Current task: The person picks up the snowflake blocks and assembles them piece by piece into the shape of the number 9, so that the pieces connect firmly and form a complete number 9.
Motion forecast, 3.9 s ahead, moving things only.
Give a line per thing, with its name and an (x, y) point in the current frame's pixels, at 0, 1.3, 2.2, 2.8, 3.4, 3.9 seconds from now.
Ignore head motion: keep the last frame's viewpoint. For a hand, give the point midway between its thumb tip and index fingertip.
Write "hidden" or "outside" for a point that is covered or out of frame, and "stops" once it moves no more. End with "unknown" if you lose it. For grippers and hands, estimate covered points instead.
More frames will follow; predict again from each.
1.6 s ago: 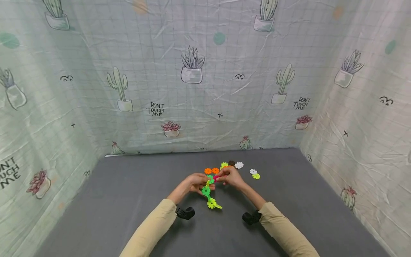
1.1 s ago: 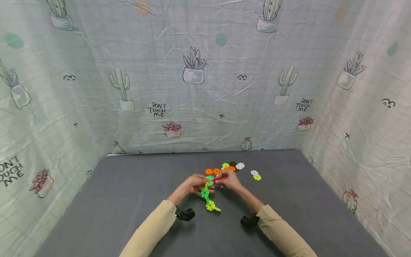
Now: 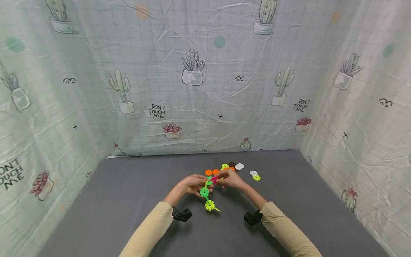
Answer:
right hand: (213, 182) (216, 177) (226, 177) (231, 176) (229, 175) (227, 177)

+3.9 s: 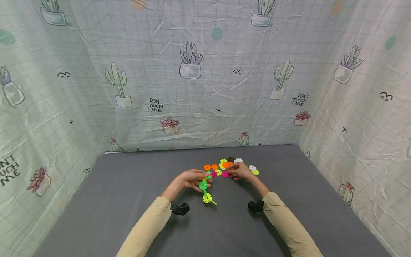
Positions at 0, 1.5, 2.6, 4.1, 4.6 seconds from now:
pink snowflake block: (225, 174) (223, 172) (216, 175) stops
right hand: (226, 172) (223, 173) (214, 172) stops

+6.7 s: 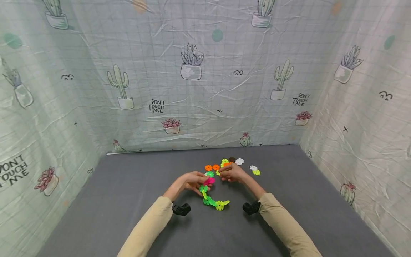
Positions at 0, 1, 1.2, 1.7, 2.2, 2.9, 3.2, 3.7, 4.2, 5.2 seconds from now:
right hand: (218, 173) (218, 174) (219, 174) (216, 176) (216, 178) (214, 176) (214, 176) (213, 176) (213, 172) (225, 164)

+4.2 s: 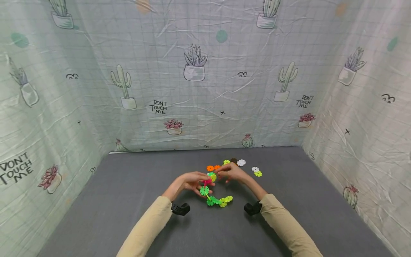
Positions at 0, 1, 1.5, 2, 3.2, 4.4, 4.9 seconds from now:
orange snowflake block: hidden (228, 166) (229, 169) (221, 177) (219, 177) (216, 179) (216, 179)
right hand: (215, 174) (227, 165) (229, 170) (220, 175) (218, 176) (215, 177) (215, 177)

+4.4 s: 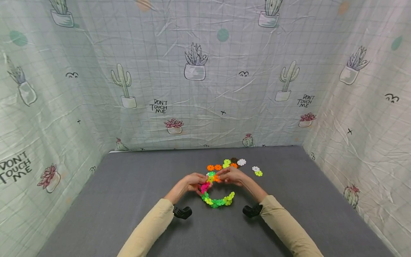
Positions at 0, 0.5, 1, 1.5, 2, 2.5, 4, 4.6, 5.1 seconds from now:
orange snowflake block: (234, 166) (234, 166) (234, 166) (234, 166) (234, 166) (234, 166) (221, 179) stops
right hand: (216, 177) (215, 177) (213, 178) (233, 167) (231, 167) (230, 167) (221, 180) (220, 182) (218, 181)

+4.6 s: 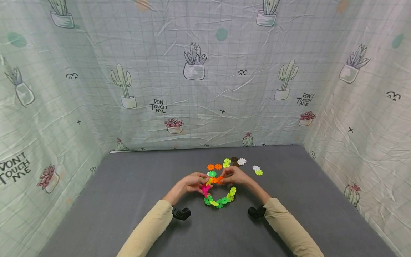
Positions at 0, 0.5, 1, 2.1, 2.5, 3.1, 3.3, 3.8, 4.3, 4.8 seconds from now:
pink snowflake block: (205, 192) (205, 191) (206, 192) (209, 195) (209, 196) (206, 196) (205, 195) (205, 196) (206, 197) (207, 202)
pink snowflake block: (207, 188) (206, 187) (206, 188) (209, 191) (208, 192) (206, 192) (205, 192) (204, 192) (205, 193) (205, 197)
yellow snowflake block: (226, 165) (226, 165) (226, 165) (226, 165) (226, 166) (226, 167) (224, 171) (223, 178) (223, 179) (220, 181)
right hand: (220, 181) (218, 180) (219, 178) (229, 164) (225, 165) (226, 166) (223, 169) (222, 176) (221, 178) (219, 181)

